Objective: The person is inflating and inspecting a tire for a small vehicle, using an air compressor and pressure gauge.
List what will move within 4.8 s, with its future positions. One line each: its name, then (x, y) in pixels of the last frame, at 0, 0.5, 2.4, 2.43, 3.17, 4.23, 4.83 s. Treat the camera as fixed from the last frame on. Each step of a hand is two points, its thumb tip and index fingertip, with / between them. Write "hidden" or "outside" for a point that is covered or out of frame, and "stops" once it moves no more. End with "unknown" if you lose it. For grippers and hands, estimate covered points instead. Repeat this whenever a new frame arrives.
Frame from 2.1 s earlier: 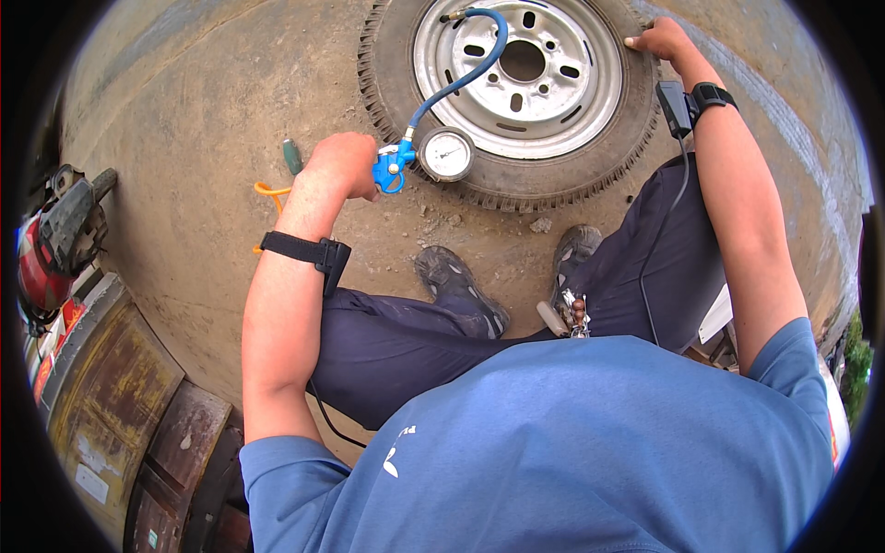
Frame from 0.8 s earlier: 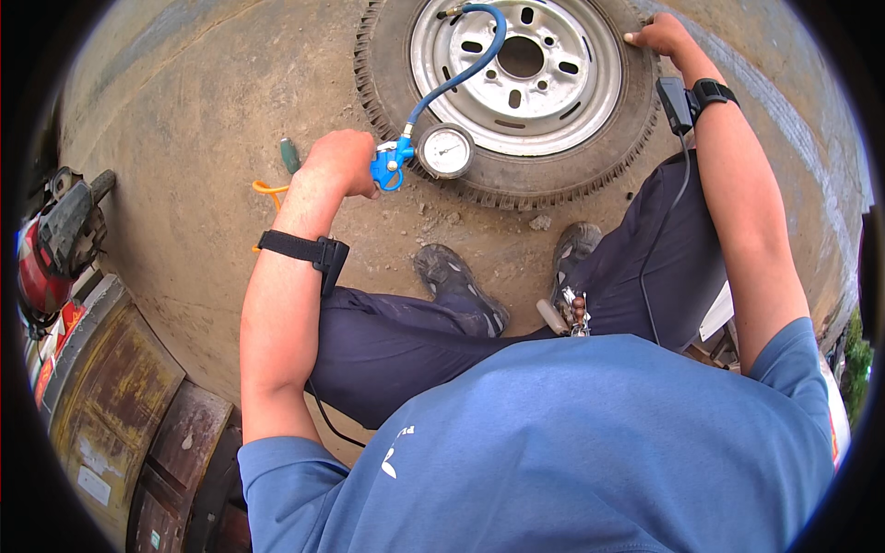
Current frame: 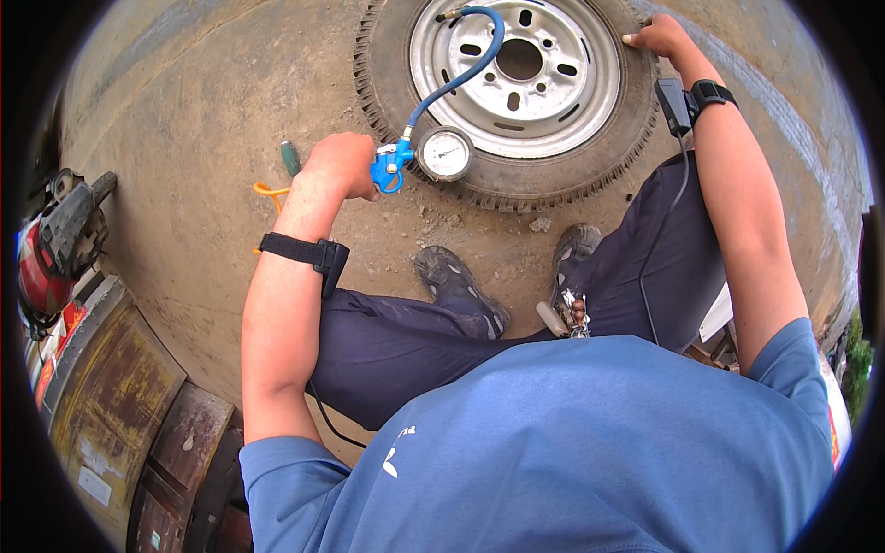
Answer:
blue tire inflator gun with pressure gauge and hose: (391, 163) (390, 163) (393, 170) (396, 165) (398, 164) (251, 115) (272, 228)
left hand: (365, 196)/(356, 172) (365, 194)/(360, 165) (365, 200)/(362, 155) (365, 198)/(363, 154) (364, 198)/(364, 159) (269, 145)/(248, 121) (271, 253)/(257, 240)
right hand: (628, 37)/(645, 32) (628, 37)/(644, 32) (624, 42)/(642, 36) (623, 42)/(643, 38) (475, 32)/(491, 12) (499, 36)/(504, 16) (618, 33)/(607, 21)

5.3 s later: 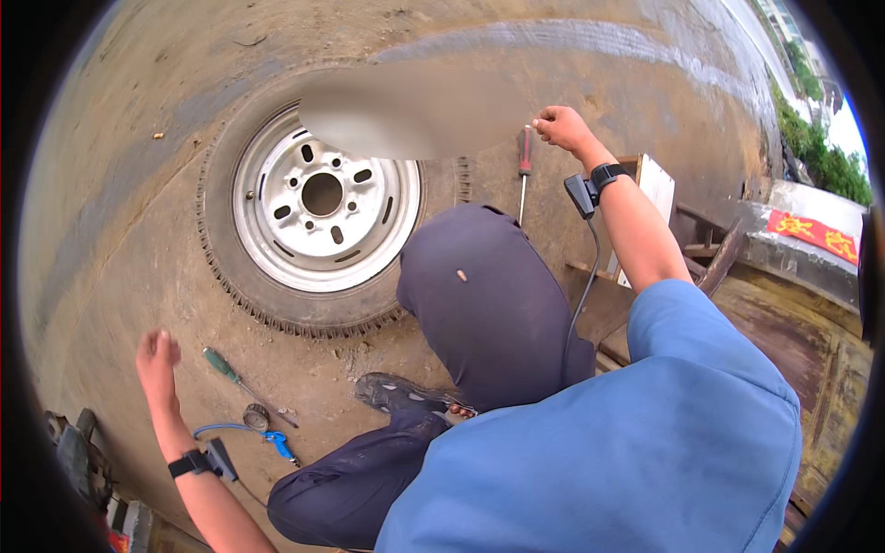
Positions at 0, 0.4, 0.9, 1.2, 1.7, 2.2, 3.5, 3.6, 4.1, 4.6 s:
small black valve cap: hidden (492, 229) (498, 131) (259, 120) (251, 163) (247, 199) stops
left hand: (167, 343)/(166, 339) (240, 251)/(198, 242) (224, 236)/(194, 257) (228, 239)/(196, 260) (231, 232)/(198, 254) stops
right hand: (526, 121)/(529, 123) (497, 224)/(499, 216) (496, 136)/(491, 128) (264, 118)/(266, 112) (257, 198)/(259, 188) (252, 196)/(259, 187) stops

